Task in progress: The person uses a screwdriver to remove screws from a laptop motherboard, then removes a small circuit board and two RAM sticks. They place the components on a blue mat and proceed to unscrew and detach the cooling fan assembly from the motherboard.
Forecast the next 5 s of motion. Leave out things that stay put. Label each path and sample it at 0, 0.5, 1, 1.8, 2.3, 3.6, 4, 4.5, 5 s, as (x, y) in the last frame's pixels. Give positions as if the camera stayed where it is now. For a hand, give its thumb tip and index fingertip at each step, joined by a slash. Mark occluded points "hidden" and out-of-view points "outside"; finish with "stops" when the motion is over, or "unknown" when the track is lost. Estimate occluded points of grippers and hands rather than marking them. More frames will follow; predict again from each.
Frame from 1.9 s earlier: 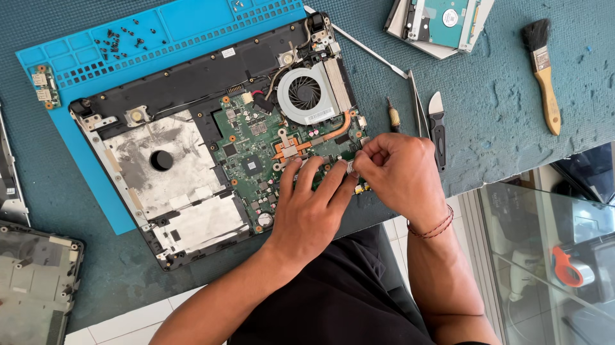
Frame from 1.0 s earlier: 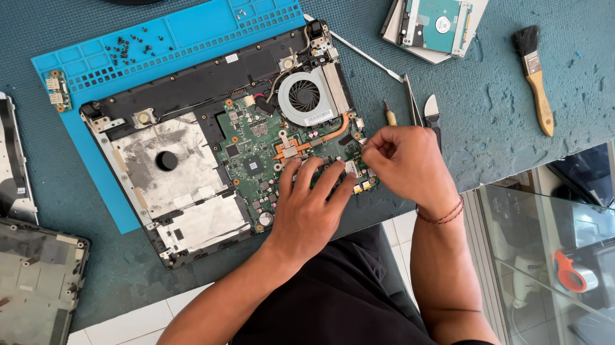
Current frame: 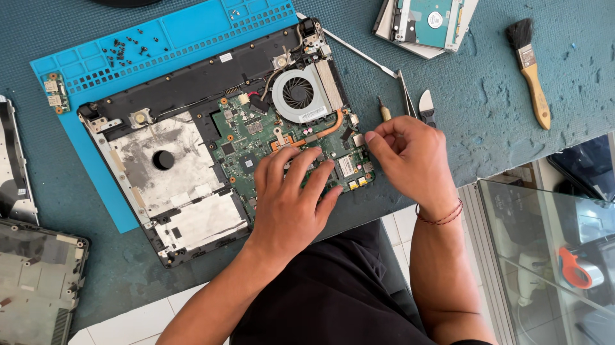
black and red screwdriver with yellowish collar: (386, 115) (386, 115) (386, 115) (393, 160) (386, 158) hidden (378, 158) (380, 150) (378, 150)
left hand: (341, 183)/(331, 162) (348, 181)/(337, 160) (353, 183)/(343, 183) (351, 165)/(353, 151) (350, 187)/(343, 163) (345, 175)/(336, 162) stops
right hand: (373, 135)/(376, 139) (377, 141)/(378, 141) (409, 143)/(422, 138) (408, 161)/(416, 156) (391, 152)/(407, 157) (358, 164)/(351, 169) (364, 153)/(382, 156) (350, 152)/(386, 140) (358, 149)/(382, 147)

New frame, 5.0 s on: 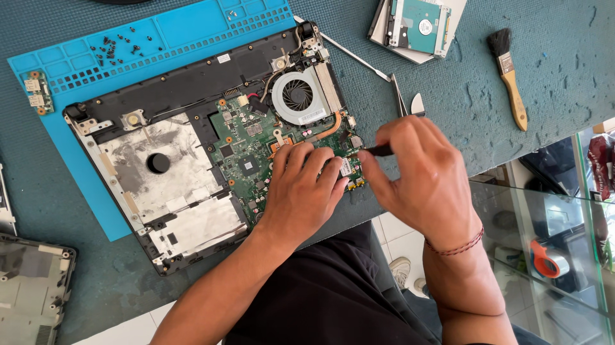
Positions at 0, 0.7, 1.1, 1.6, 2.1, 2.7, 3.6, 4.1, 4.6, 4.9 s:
black and red screwdriver with yellowish collar: (381, 150) (388, 150) (389, 148) (391, 148) (385, 152) (387, 148) (392, 150) (410, 147) (395, 157) (395, 156)
tiny screw: hidden hidden hidden hidden hidden hidden hidden (360, 153) (349, 169) (347, 167)
right hand: (361, 150)/(385, 148) (377, 139)/(388, 149) (376, 135)/(391, 145) (378, 137)/(391, 144) (377, 147)/(386, 152) (383, 145)/(389, 135) (380, 141)/(390, 142) (424, 131)/(438, 135) (409, 141)/(416, 144) (409, 142)/(418, 144)

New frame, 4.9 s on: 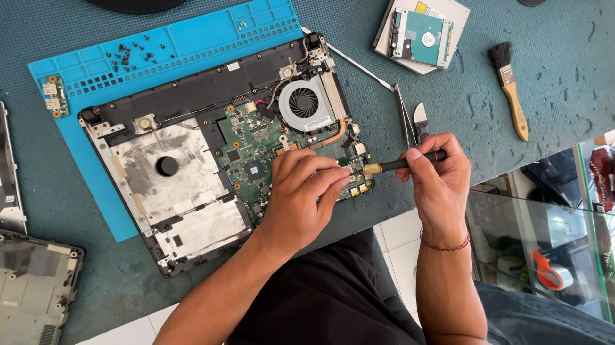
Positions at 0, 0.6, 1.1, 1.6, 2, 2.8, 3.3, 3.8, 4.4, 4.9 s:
black and red screwdriver with yellowish collar: (398, 164) (376, 187) (355, 159) (361, 121) (364, 111) (395, 165) (388, 179) (378, 170) (379, 167) (396, 166)
small green wireless card with white label: (348, 175) (348, 175) (348, 175) (348, 175) (348, 175) (348, 175) (348, 175) (349, 172) (351, 171) (362, 171)
tiny screw: (352, 173) (337, 171) hidden hidden hidden hidden hidden hidden hidden hidden
left hand: (346, 177)/(346, 174) (335, 172)/(337, 169) (293, 132)/(293, 137) (257, 3)/(271, 28) (257, 14)/(263, 26) (315, 171)/(308, 155) (349, 189)/(336, 168) (347, 185)/(342, 163) (352, 183)/(347, 164) (362, 186)/(361, 160)
right hand: (412, 150)/(420, 153) (378, 189)/(368, 176) (343, 163)/(327, 152) (351, 122)/(339, 118) (359, 111)/(347, 105) (367, 175)/(373, 165) (360, 187)/(359, 162) (356, 182)/(354, 159) (360, 178)/(354, 161) (369, 181)/(372, 161)

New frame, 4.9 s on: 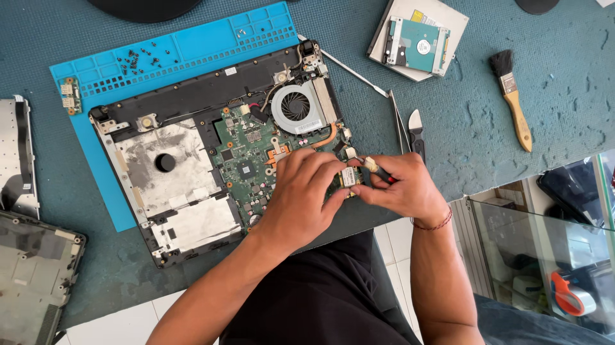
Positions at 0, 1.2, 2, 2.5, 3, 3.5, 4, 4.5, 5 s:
black and red screwdriver with yellowish collar: (381, 173) (334, 171) (330, 170) (369, 191) (362, 207) (360, 201) (359, 195) (338, 215) (336, 163)
small green wireless card with white label: (350, 177) (297, 184) (305, 195) (343, 230) (318, 233) (312, 222) (304, 213) (302, 210) (294, 188)
left hand: (347, 191)/(345, 166) (291, 202)/(278, 178) (288, 209)/(291, 202) (339, 277)/(319, 221) (320, 254)/(302, 217) (315, 244)/(297, 207) (307, 232)/(294, 199) (302, 229)/(299, 203) (289, 197)/(283, 174)
right hand: (355, 187)/(358, 167) (312, 186)/(309, 190) (316, 180)/(313, 196) (361, 234)/(334, 209) (335, 249)/(322, 212) (328, 236)/(321, 198) (323, 225)/(320, 189) (313, 212)/(313, 211) (308, 184)/(310, 186)

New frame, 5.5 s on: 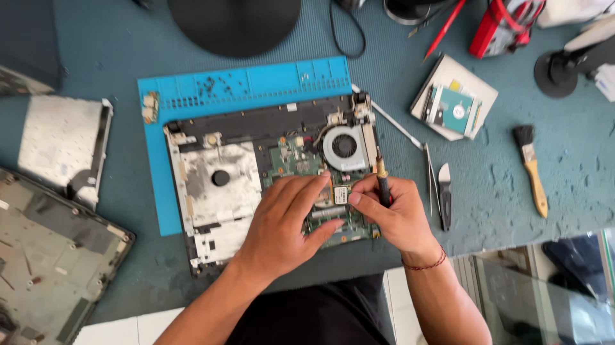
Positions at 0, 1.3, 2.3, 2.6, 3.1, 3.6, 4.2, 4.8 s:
black and red screwdriver with yellowish collar: (383, 186) (363, 61) (389, 210) (387, 203) (381, 201) (387, 196) (386, 189) (386, 189)
small green wireless card with white label: (341, 195) (326, 79) (326, 79) (326, 79) hidden hidden hidden hidden
left hand: (341, 221)/(330, 174) (326, 223)/(323, 198) (287, 253)/(267, 242) (288, 254)/(268, 239) (280, 247)/(262, 231) (297, 249)/(271, 232) (291, 238)/(276, 224) (311, 224)/(311, 218)
right hand: (351, 196)/(354, 198) (350, 74)/(352, 80) (406, 205)/(411, 194) (402, 202)/(407, 191) (399, 200)/(404, 190) (404, 194)/(405, 192) (406, 201)/(410, 206) (351, 218)/(351, 217)

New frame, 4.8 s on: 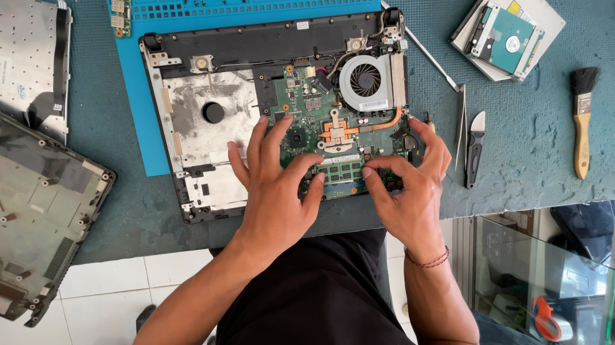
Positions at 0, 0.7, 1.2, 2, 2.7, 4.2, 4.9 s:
left hand: (321, 173)/(321, 166) (315, 174)/(317, 164) (315, 176)/(318, 164) (324, 177)/(315, 181) (320, 177)/(321, 185) stops
right hand: (368, 168)/(368, 167) (369, 168)/(368, 166) (371, 167)/(368, 165) (370, 172)/(369, 168) (370, 168)/(367, 177) stops

